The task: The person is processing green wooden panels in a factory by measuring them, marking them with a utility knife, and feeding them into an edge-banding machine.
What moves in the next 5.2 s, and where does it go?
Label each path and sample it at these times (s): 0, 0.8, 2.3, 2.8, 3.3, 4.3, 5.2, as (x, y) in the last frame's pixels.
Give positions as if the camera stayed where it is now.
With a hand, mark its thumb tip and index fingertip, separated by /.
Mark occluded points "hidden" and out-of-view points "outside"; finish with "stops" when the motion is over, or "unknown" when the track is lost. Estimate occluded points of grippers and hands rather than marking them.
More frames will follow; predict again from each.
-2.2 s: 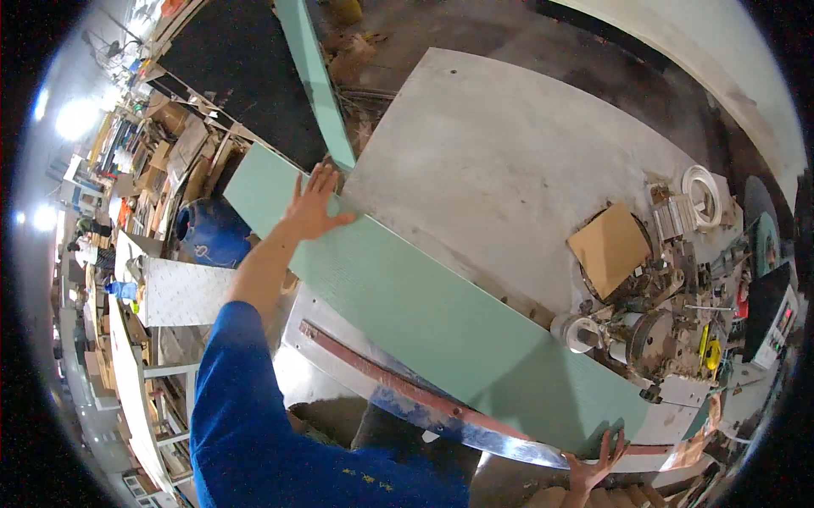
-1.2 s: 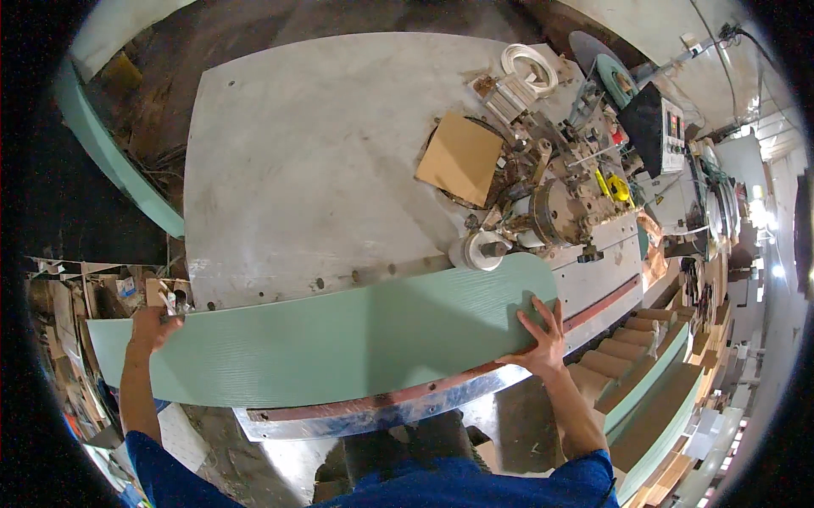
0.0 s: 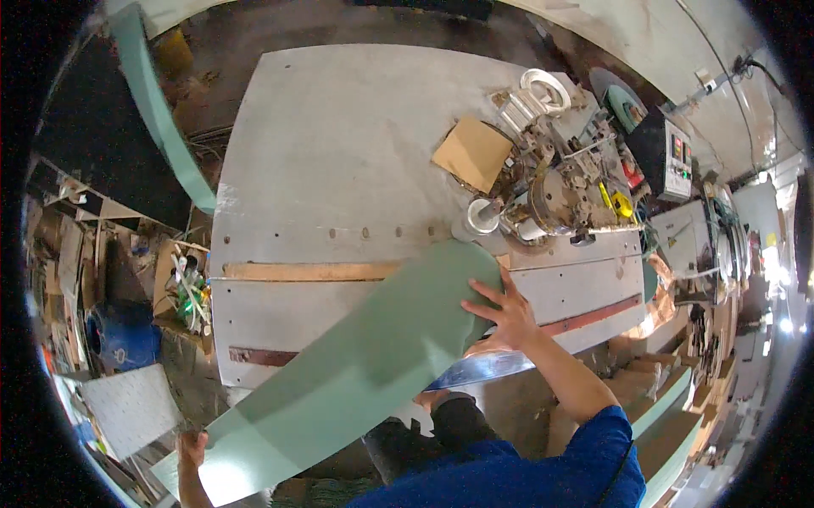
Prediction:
long green wooden panel with one rounded end: (356, 371) (429, 386) (580, 309) (584, 300) (534, 286) (458, 310) (423, 310)
left hand: (208, 432)/(199, 437) outside (599, 338)/(574, 346) (637, 327)/(616, 347) (623, 328)/(599, 344) (474, 355)/(465, 310) (404, 358)/(391, 309)
right hand: (473, 348)/(466, 305) (484, 350)/(472, 307) (649, 306)/(643, 304) (647, 292)/(640, 289) (643, 280)/(637, 275) (637, 298)/(637, 294) (615, 294)/(620, 289)

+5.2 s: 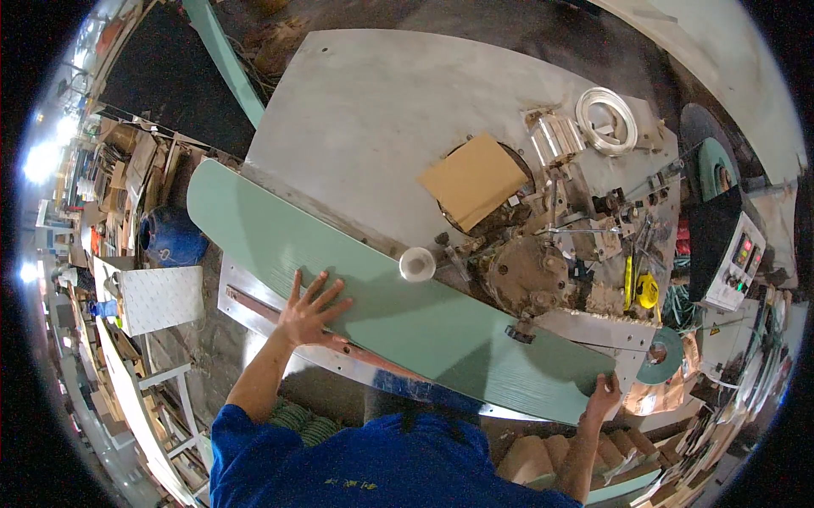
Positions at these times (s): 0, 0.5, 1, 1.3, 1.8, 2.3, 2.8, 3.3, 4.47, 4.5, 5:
long green wooden panel with one rounded end: (388, 309) (367, 296) (339, 273) (324, 266) (304, 255) (284, 240) (270, 230) (263, 226) (242, 245) (244, 235) (142, 204)
left hand: (347, 343)/(350, 300) (320, 322)/(321, 282) (295, 302)/(297, 260) (281, 290)/(282, 250) (263, 275)/(261, 230) (245, 261)/(243, 220) (204, 194)/(220, 192) (192, 194)/(207, 193) (172, 270)/(190, 267) (170, 268)/(189, 265) (138, 314)/(157, 294)
right hand: (602, 373)/(612, 370) (588, 364)/(599, 360) (564, 358)/(575, 355) (544, 353)/(559, 353) (513, 343)/(531, 343) (481, 330)/(501, 329) (447, 314)/(458, 312) (413, 295)/(416, 296) (555, 386)/(560, 378) (557, 390)/(558, 386) (300, 416)/(346, 376)

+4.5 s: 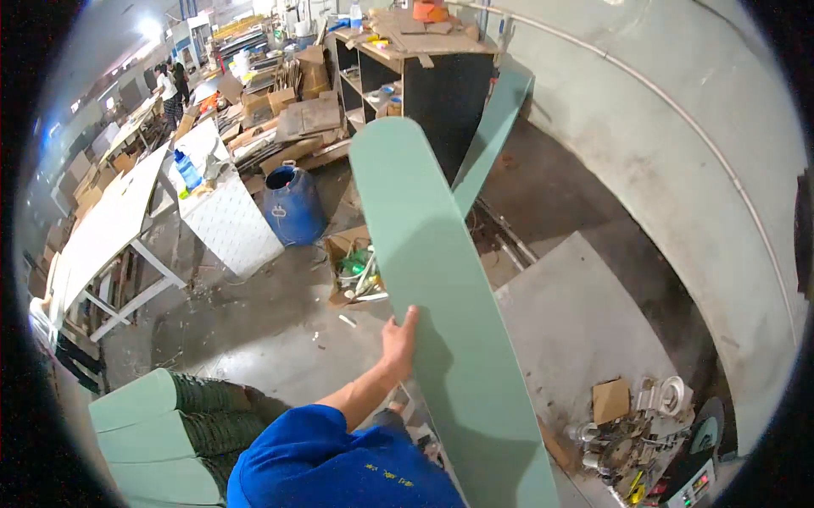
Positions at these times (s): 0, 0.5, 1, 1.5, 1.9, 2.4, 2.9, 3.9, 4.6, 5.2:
long green wooden panel with one rounded end: (458, 328) (608, 335) (618, 478) (520, 459) (523, 446) (513, 423) (533, 431) (546, 440) (559, 445) (550, 445)
left hand: (413, 305)/(412, 311) (533, 382)/(531, 372) (526, 478)/(528, 437) (497, 431)/(516, 408) (493, 392)/(506, 371) (519, 439)/(546, 425) (553, 456)/(579, 439) (569, 473)/(600, 459) (575, 472)/(599, 463) (573, 482)/(605, 475)
right hand: outside (560, 481)/(587, 464) (514, 482)/(541, 477) (499, 507)/(505, 506) outside (553, 470)/(574, 464) (560, 462)/(580, 449) (579, 481)/(601, 470) (580, 478)/(599, 471) (577, 489)/(601, 479)

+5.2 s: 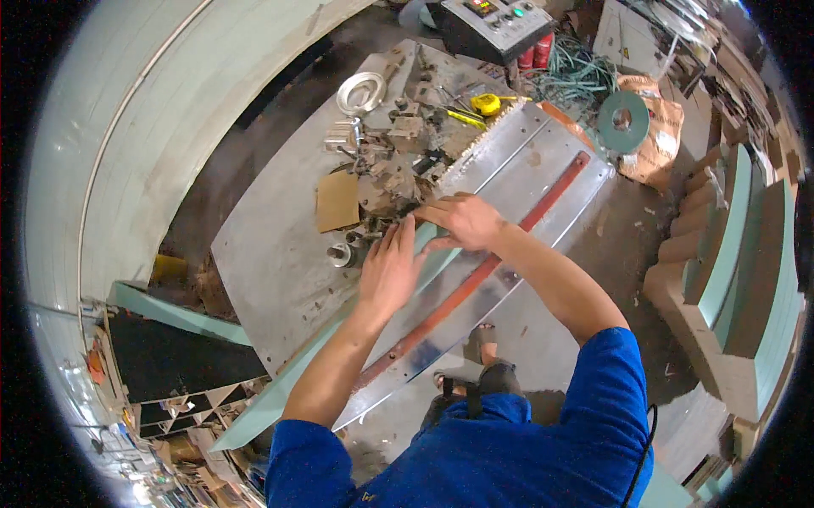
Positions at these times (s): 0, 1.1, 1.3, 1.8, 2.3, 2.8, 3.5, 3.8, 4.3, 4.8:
long green wooden panel with one rounded end: (331, 337) (372, 320) (374, 314) (386, 323) (396, 316) (403, 309) (340, 348) (332, 351) (322, 350) (318, 360)
left hand: (418, 257)/(404, 216) (424, 243)/(415, 206) (432, 235)/(426, 201) (438, 263)/(431, 229) (434, 261)/(426, 224) (434, 257)/(428, 219) (346, 351)/(324, 319) (345, 338)/(321, 307) (343, 327)/(324, 297) (339, 342)/(318, 313)
right hand: (432, 249)/(421, 211) (440, 231)/(437, 201) (440, 234)/(439, 204) (450, 258)/(445, 230) (441, 254)/(437, 226) (439, 253)/(436, 224) (446, 276)/(438, 251) (368, 319)/(354, 301) (355, 307)/(346, 288) (346, 338)/(341, 315)

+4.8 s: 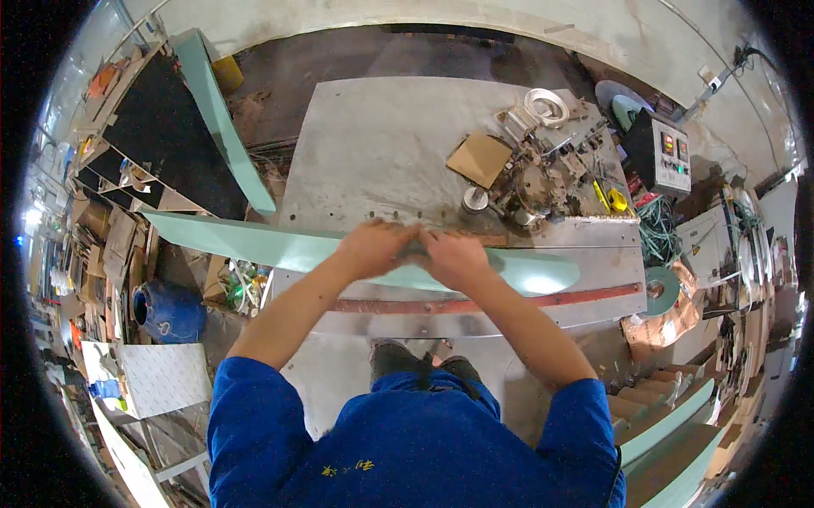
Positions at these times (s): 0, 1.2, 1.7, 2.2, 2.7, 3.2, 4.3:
long green wooden panel with one rounded end: (369, 258) (363, 250) (401, 257) (433, 255) (447, 268) (499, 284) (520, 285)
left hand: (406, 259)/(413, 221) (398, 247)/(400, 216) (459, 263)/(464, 231) (460, 253)/(461, 221) (453, 258)/(460, 226) (539, 266)/(552, 237) (543, 253)/(553, 231)
right hand: (418, 261)/(430, 240) (418, 244)/(428, 221) (486, 260)/(501, 237) (482, 251)/(495, 232) (484, 261)/(499, 239) (545, 276)/(560, 254) (549, 267)/(563, 246)

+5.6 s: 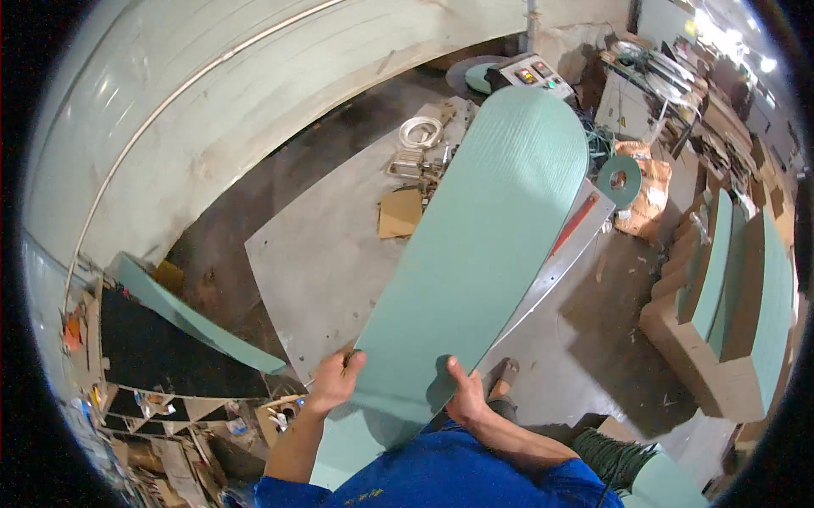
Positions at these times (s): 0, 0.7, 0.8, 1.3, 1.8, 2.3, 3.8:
long green wooden panel with one rounded end: (432, 305) (434, 300) (440, 286) (416, 288) (387, 283) (421, 297) (348, 405)
left hand: (362, 353)/(353, 364) (352, 358)/(355, 362) (355, 355)/(357, 358) (332, 236)/(346, 227) (345, 71)/(319, 18) (387, 314)/(358, 281) (183, 431)/(197, 411)
right hand: (450, 355)/(445, 356) (464, 349)/(457, 352) (464, 350)/(459, 354) (430, 369)/(430, 367) (405, 376)/(412, 368) (459, 326)/(441, 310) (497, 275)/(479, 272)

